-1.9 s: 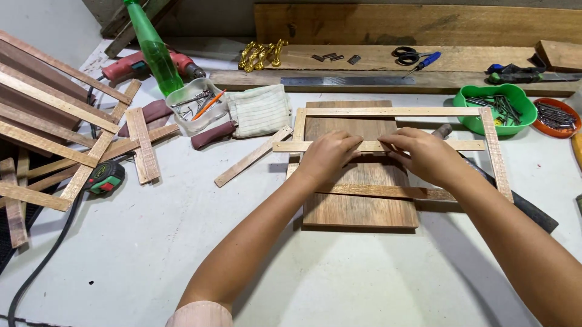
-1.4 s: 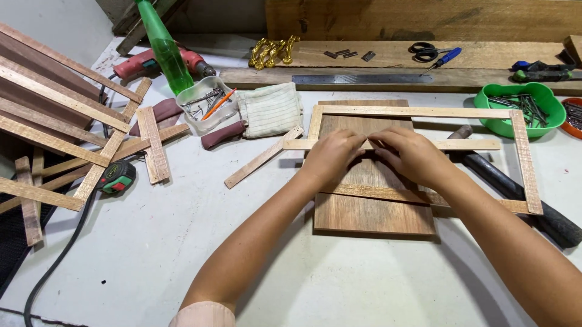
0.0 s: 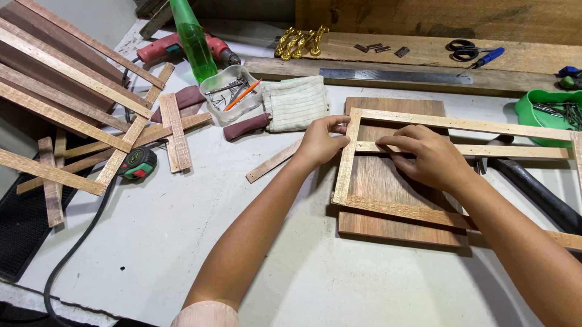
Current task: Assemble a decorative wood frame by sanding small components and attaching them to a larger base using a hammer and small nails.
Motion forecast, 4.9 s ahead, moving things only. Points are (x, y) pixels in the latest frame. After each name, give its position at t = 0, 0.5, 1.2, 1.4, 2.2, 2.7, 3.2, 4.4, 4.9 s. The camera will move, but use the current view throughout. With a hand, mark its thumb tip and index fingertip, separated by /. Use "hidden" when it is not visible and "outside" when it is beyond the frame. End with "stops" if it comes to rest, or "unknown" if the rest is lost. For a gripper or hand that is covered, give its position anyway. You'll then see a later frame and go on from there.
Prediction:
rectangular wooden slat frame: (464, 171) (458, 168) (453, 171) (454, 170) (462, 156) (461, 155) (449, 154) stops
long pale wooden slat: (459, 150) (458, 153) (454, 157) (457, 158) (464, 155) (463, 157) (448, 144) (447, 149) (445, 149)
left hand: (347, 140)/(349, 119) (340, 143)/(343, 120) (340, 148)/(340, 141) (339, 147)/(340, 142) (350, 141)/(348, 135) (352, 139)/(347, 127) (339, 140)/(335, 126) (337, 141)/(332, 126) (333, 141)/(329, 129)
right hand: (392, 156)/(379, 142) (387, 161)/(374, 146) (382, 163)/(367, 151) (388, 163)/(369, 150) (392, 161)/(372, 147) (390, 158)/(370, 146) (377, 156)/(358, 146) (350, 155)/(346, 142) (349, 155)/(345, 141)

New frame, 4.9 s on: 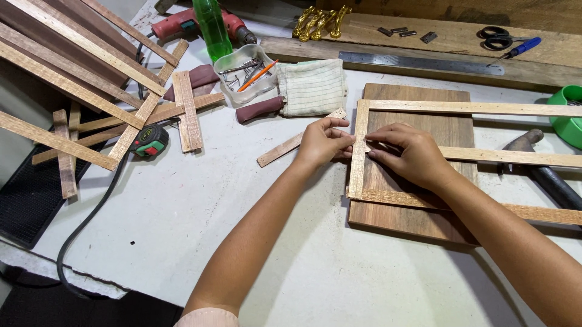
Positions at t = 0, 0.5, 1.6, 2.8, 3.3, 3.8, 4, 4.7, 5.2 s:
rectangular wooden slat frame: (478, 156) (480, 156) (488, 167) stops
long pale wooden slat: (477, 154) (479, 159) (490, 171) stops
small metal nail: hidden hidden hidden hidden hidden hidden outside outside (432, 135)
left hand: (353, 138)/(349, 125) (354, 149)/(353, 137) (380, 139)/(375, 130) outside outside outside outside outside/(581, 158) (430, 145)/(426, 136)
right hand: (370, 155)/(367, 139) (370, 155)/(366, 137) (417, 155)/(418, 130) outside outside outside outside outside (441, 138)/(435, 134)

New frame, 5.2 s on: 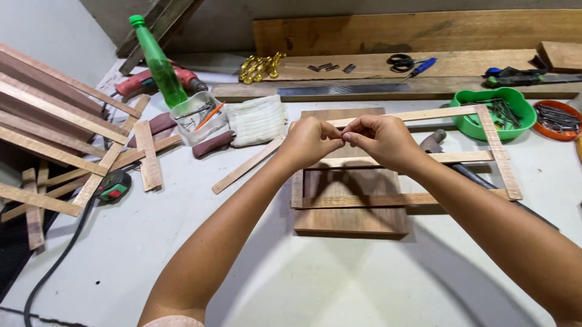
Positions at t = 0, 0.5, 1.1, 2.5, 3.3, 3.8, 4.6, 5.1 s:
small metal nail: (343, 135) (301, 157) (299, 158) (304, 154) (299, 158) (298, 156) hidden hidden
left hand: (343, 144)/(341, 138) (299, 161)/(295, 154) (294, 163)/(295, 155) (300, 153)/(301, 146) (297, 160)/(298, 153) (297, 160)/(296, 151) (298, 159)/(296, 147) (371, 146)/(368, 138)
right hand: (347, 137)/(345, 134) (303, 156)/(303, 152) (301, 160)/(299, 153) (311, 157)/(307, 150) (303, 159)/(299, 153) (303, 161)/(301, 155) (302, 162)/(290, 143) (379, 152)/(376, 141)

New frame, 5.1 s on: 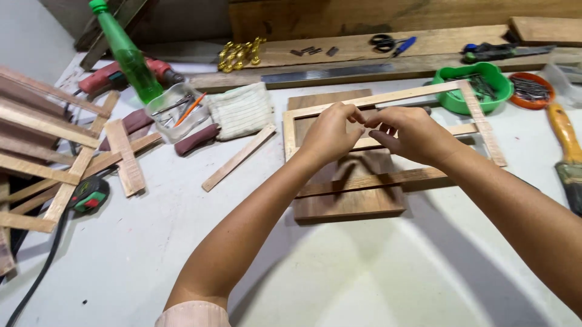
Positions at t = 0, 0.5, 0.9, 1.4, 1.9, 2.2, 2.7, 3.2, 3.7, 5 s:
rectangular wooden slat frame: (388, 138) (361, 146) (366, 140) (366, 143) (363, 144) (357, 140) (353, 134) (358, 129) (365, 132) (374, 135)
long pale wooden slat: (375, 142) (377, 144) (390, 133) (398, 137) (398, 137) (398, 137) (381, 142) (374, 146) (378, 152) (381, 148)
claw hammer with black handle: (473, 150) (473, 150) (473, 150) (456, 162) (475, 168) (485, 168) (500, 177) (516, 178) (568, 173) (418, 181)
left hand: (363, 129)/(359, 122) (445, 150)/(446, 138) (406, 122)/(406, 117) (404, 139)/(419, 122) (421, 138)/(419, 124) (436, 125)/(437, 106) (436, 147)/(452, 128) (433, 142)/(451, 123) (432, 145)/(448, 127) (354, 157)/(364, 135)
right hand: (371, 135)/(367, 125) (488, 145)/(487, 136) (463, 126)/(465, 121) (445, 125)/(445, 116) (465, 118)/(471, 96) (454, 116)/(457, 101) (472, 152)/(482, 149) (464, 162)/(469, 134) (496, 162)/(495, 152) (380, 198)/(379, 178)

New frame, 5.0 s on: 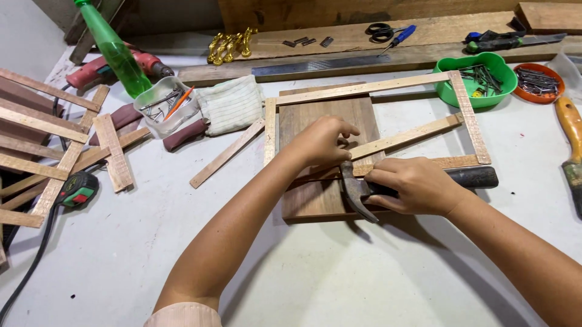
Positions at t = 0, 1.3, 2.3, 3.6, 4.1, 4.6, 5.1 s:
rectangular wooden slat frame: (368, 133) (368, 130) (373, 121) (376, 124) (357, 127) stops
long pale wooden slat: (375, 147) (366, 150) (385, 156) (370, 155) (355, 151) (355, 151) (363, 154)
claw hammer with black handle: (414, 183) (374, 117) (371, 114) (358, 113) (262, 126) (215, 136) (203, 144)
left hand: (347, 155)/(358, 133) (293, 120)/(294, 113) (271, 135)/(267, 109) (279, 144)/(270, 112) (213, 121)/(213, 109) (175, 168)/(182, 157) (197, 153)/(194, 130)
right hand: (374, 200)/(373, 180) (335, 124)/(338, 108) (328, 150)/(307, 139) (336, 123)/(329, 105) (234, 148)/(221, 134) (194, 162)/(175, 150) (205, 154)/(188, 139)

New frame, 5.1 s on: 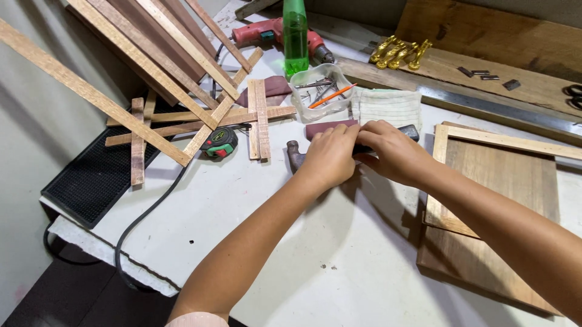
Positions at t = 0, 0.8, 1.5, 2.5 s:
rectangular wooden slat frame: (527, 200) (562, 216) (581, 220) (581, 220)
long pale wooden slat: outside outside outside (559, 244)
left hand: (349, 156)/(356, 132) (433, 203)/(420, 161) (498, 208)/(499, 157) (536, 222)/(540, 183)
right hand: (360, 162)/(352, 141) (485, 209)/(463, 187) (530, 215)/(533, 190) (571, 231)/outside

